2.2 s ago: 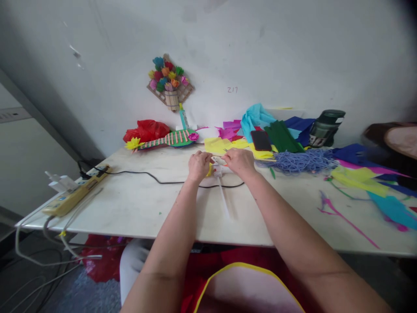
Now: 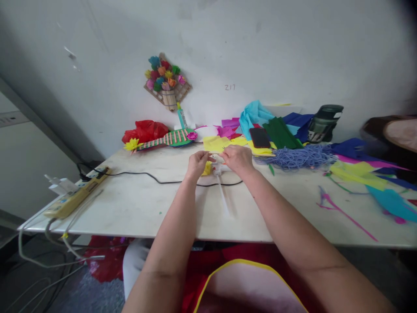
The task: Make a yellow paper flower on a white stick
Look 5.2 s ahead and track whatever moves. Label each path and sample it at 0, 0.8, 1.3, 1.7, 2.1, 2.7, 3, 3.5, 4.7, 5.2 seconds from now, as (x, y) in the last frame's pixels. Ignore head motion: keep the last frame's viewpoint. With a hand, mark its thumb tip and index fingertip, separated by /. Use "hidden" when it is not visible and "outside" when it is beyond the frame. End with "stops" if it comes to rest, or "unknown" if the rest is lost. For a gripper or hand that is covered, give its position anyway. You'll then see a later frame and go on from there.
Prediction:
left hand: (211, 152)/(212, 155) (212, 153)/(213, 155) (206, 153)/(211, 153) (205, 148)/(208, 148) (206, 149)/(205, 153) (199, 148)/(199, 150) (210, 152)/(209, 158) (212, 153)/(214, 158) (205, 150)/(209, 150) (212, 152)/(215, 152)
right hand: (221, 154)/(225, 156) (222, 154)/(225, 155) (221, 153)/(224, 155) (221, 152)/(225, 155) (222, 152)/(225, 155) (221, 154)/(224, 157) (218, 154)/(222, 157) (217, 155)/(216, 155) (215, 156)/(215, 159) (218, 155)/(218, 158)

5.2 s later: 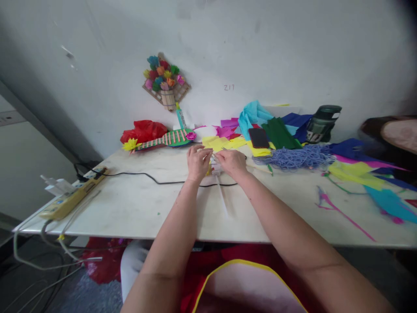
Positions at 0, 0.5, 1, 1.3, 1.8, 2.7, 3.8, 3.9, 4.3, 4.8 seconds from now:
thin wooden stick: (244, 163) (243, 164) (244, 163) (243, 163) (242, 161) (246, 156) (248, 151) stops

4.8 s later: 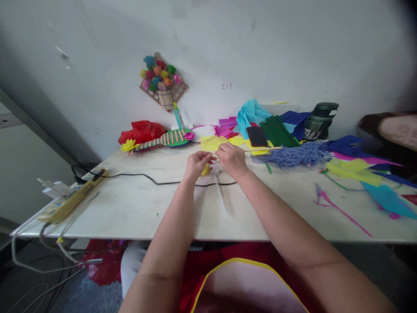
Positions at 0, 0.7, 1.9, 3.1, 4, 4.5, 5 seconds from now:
thin wooden stick: (247, 151) (248, 153) (243, 159) (243, 160) (243, 156) stops
yellow crepe paper flower: (205, 170) (205, 170) (205, 170) (199, 168) (198, 160) (202, 160) (210, 164)
left hand: (214, 154)/(212, 156) (211, 152)/(211, 155) (187, 155)/(188, 160) (195, 163)/(195, 163) (199, 149)/(196, 152) (202, 149)/(199, 153) (211, 154)/(209, 157)

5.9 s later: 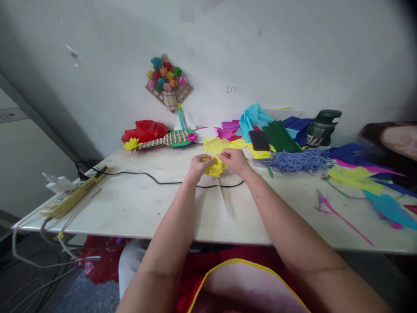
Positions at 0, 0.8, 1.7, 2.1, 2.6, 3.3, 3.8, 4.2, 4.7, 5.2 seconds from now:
thin wooden stick: (244, 159) (241, 143) (235, 159) (238, 160) stops
right hand: (219, 155)/(224, 161) (240, 140)/(236, 145) (221, 157)/(220, 157) (221, 159)/(218, 158) (221, 159)/(217, 159) (220, 160)/(214, 159) (220, 160)/(212, 158) (220, 160)/(213, 159) (218, 159)/(215, 160) (218, 159)/(217, 162)

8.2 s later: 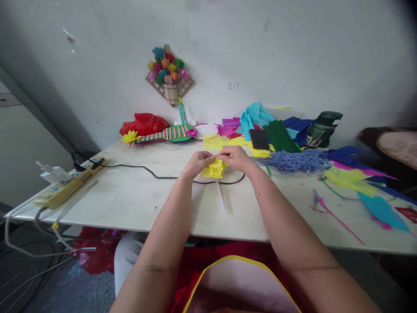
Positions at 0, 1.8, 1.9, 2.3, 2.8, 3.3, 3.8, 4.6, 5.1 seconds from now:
left hand: (219, 158)/(215, 161) (215, 153)/(212, 160) (215, 154)/(213, 160) (212, 154)/(214, 159) (214, 157)/(214, 159) (216, 156)/(214, 161) (208, 154)/(213, 153) (212, 155)/(219, 155) (212, 155)/(218, 154)

